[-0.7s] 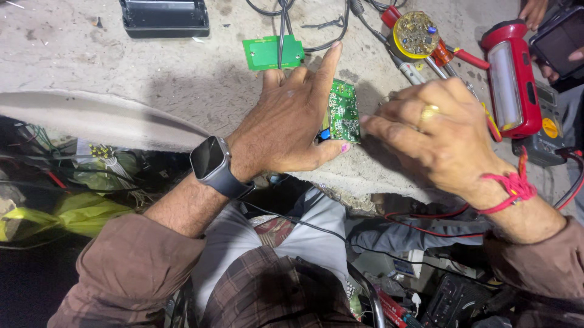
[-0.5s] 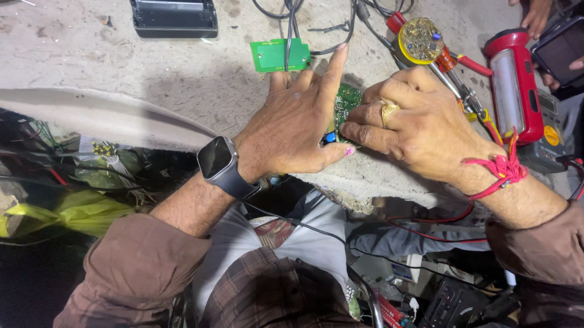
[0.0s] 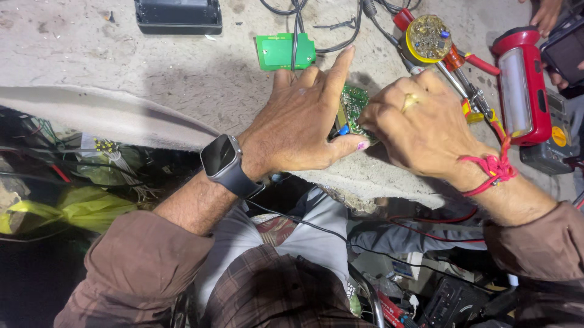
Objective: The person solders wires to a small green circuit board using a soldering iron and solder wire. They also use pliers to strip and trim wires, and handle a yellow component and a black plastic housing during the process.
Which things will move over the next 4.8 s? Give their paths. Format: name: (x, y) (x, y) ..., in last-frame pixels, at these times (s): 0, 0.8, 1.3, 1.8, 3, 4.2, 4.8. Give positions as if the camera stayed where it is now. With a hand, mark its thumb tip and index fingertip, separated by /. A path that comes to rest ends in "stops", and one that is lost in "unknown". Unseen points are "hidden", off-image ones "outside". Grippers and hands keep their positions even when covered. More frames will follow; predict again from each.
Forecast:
green soldered circuit board with yellow side: (353, 111) (401, 64) (405, 54) (406, 52) (396, 48) (401, 47) (393, 72)
black power cable: (295, 50) (362, 105) (357, 76) (373, 65) (356, 51) (363, 57) (361, 91)
left hand: (355, 153)/(341, 45) (362, 123)/(351, 110) (373, 104)/(365, 81) (380, 72)/(380, 58) (379, 49)/(382, 43) (382, 51)/(385, 40) (365, 75)/(372, 30)
right hand: (372, 128)/(368, 117) (416, 124)/(461, 40) (395, 100)/(458, 48) (395, 92)/(470, 42) (401, 73)/(481, 32) (404, 72)/(479, 24) (396, 101)/(454, 35)

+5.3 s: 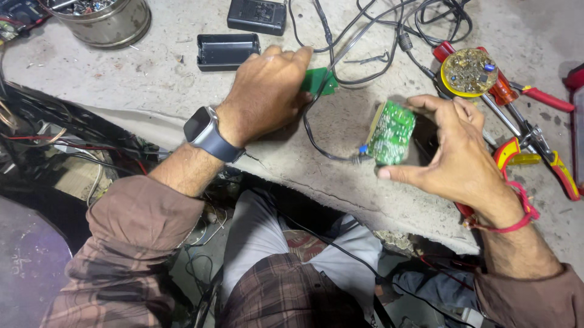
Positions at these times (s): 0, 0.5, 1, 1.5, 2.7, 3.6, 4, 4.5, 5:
green soldered circuit board with yellow side: (391, 133) (377, 130) (377, 130) (377, 130) (354, 113) (353, 109) (354, 99) (345, 86) (365, 89)
thin green insulating plate: (318, 82) (285, 62) (422, 78) (443, 70) (399, 105) (399, 104) (416, 69) (369, 95) (407, 70)
black power cable: (317, 148) (307, 147) (307, 147) (307, 147) (296, 141) (298, 139) (305, 134) (308, 132) (315, 124)
left hand: (299, 89)/(299, 61) (285, 76)/(285, 67) (419, 84)/(411, 80) (340, 131)/(395, 65) (330, 111)/(365, 69) (333, 115)/(364, 63) (339, 106)/(373, 23) (339, 99)/(366, 27) (352, 91)/outside
right hand: (384, 179)/(412, 100) (383, 167)/(436, 74) (397, 142)/(444, 52) (416, 103)/(459, 29) (432, 105)/(417, 58) (403, 119)/(406, 75) (409, 93)/(432, 61) (369, 108)/(386, 76) (396, 86)/(404, 57)

